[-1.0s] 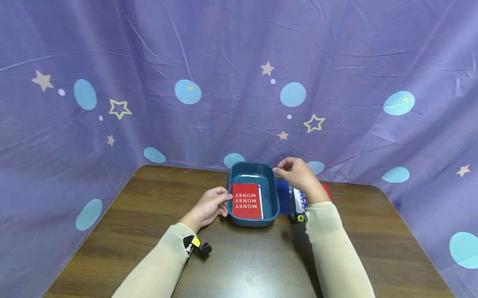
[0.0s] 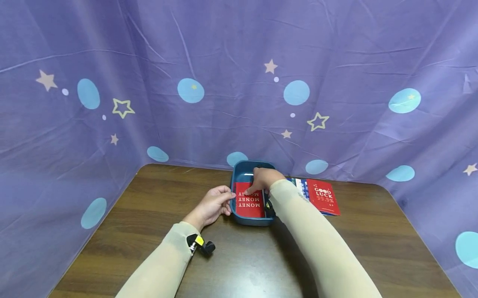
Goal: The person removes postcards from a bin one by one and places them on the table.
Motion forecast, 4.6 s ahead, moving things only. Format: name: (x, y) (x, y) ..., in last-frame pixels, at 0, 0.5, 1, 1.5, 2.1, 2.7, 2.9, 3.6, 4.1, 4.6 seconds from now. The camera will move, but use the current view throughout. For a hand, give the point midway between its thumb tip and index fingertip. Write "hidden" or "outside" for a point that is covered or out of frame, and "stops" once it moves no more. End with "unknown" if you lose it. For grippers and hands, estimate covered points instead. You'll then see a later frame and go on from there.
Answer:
red MONEY postcard: (249, 200) (251, 198) (255, 190) (277, 177) (310, 180) (336, 184) (338, 186) (328, 195) stops
right hand: (244, 184) (249, 187) (254, 175) (274, 165) (307, 170) (333, 176) (337, 178) (330, 192) (329, 193) (317, 178)

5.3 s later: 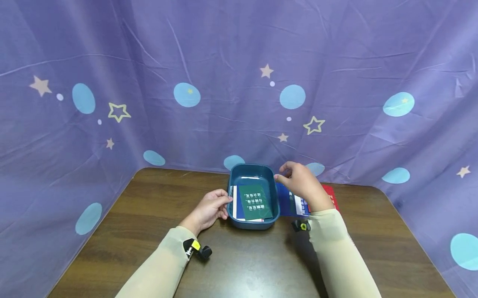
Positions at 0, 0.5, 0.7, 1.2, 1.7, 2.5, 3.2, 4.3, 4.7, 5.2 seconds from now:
green postcard with white text: (255, 201) (255, 201) (255, 201) (255, 203) (249, 197) (281, 182) (312, 180) (329, 199) stops
right hand: (273, 176) (248, 178) (245, 180) (241, 193) (243, 183) (278, 176) (310, 173) (329, 196) (327, 192) (300, 175)

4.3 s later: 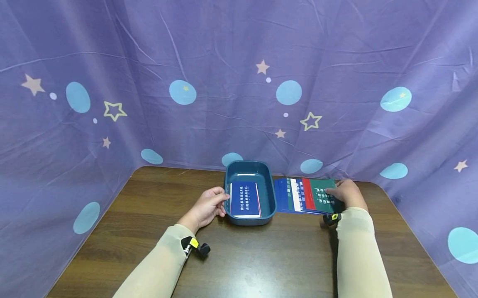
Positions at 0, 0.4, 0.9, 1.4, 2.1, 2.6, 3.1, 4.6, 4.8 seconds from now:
blue postcard with white text: (244, 199) (244, 199) (244, 199) (244, 199) (244, 199) (244, 199) (245, 197) (291, 178) (303, 176)
right hand: (327, 192) (325, 188) (298, 172) (264, 176) (241, 177) (235, 184) (243, 188) (289, 171) (302, 168)

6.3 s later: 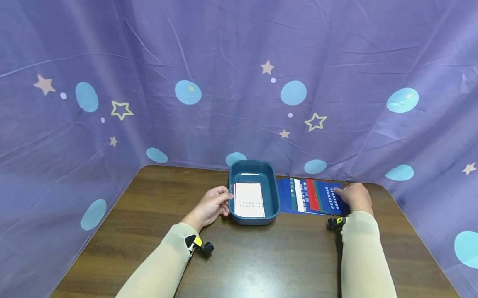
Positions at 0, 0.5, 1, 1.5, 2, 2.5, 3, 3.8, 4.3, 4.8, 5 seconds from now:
white postcard: (249, 199) (249, 199) (249, 199) (249, 199) (249, 199) (249, 200) (250, 200) (259, 182) (298, 177) (329, 179) (338, 188)
right hand: (334, 194) (334, 194) (334, 189) (298, 168) (250, 172) (241, 178) (244, 183) (260, 171) (298, 166) (331, 172) (339, 179)

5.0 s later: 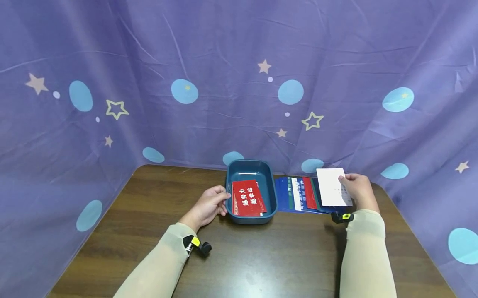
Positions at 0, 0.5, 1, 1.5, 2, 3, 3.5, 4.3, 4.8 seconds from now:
white postcard: (335, 187) (333, 194) (333, 197) stops
red postcard with large Chinese characters: (248, 198) (248, 198) (248, 198) (248, 198) (248, 198) (248, 198) (248, 199) (257, 182) (282, 179)
right hand: (335, 177) (334, 190) (334, 194) (319, 173) (282, 171) (240, 177) (241, 186) (254, 171) (282, 166)

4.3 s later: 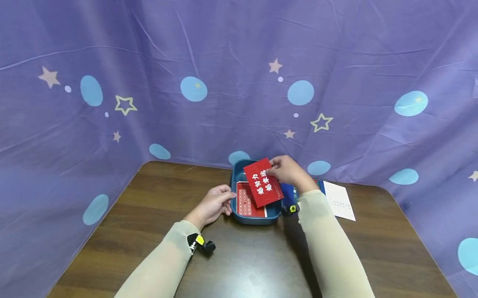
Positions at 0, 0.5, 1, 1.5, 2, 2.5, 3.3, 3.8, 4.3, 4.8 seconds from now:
red postcard with large Chinese characters: (264, 183) (289, 180) (311, 174) (339, 183) (346, 193) (343, 199) (338, 201) stops
right hand: (260, 172) (288, 167) (312, 162) (339, 171) (349, 183) (344, 194) (333, 182) (295, 174) (262, 175) (246, 182)

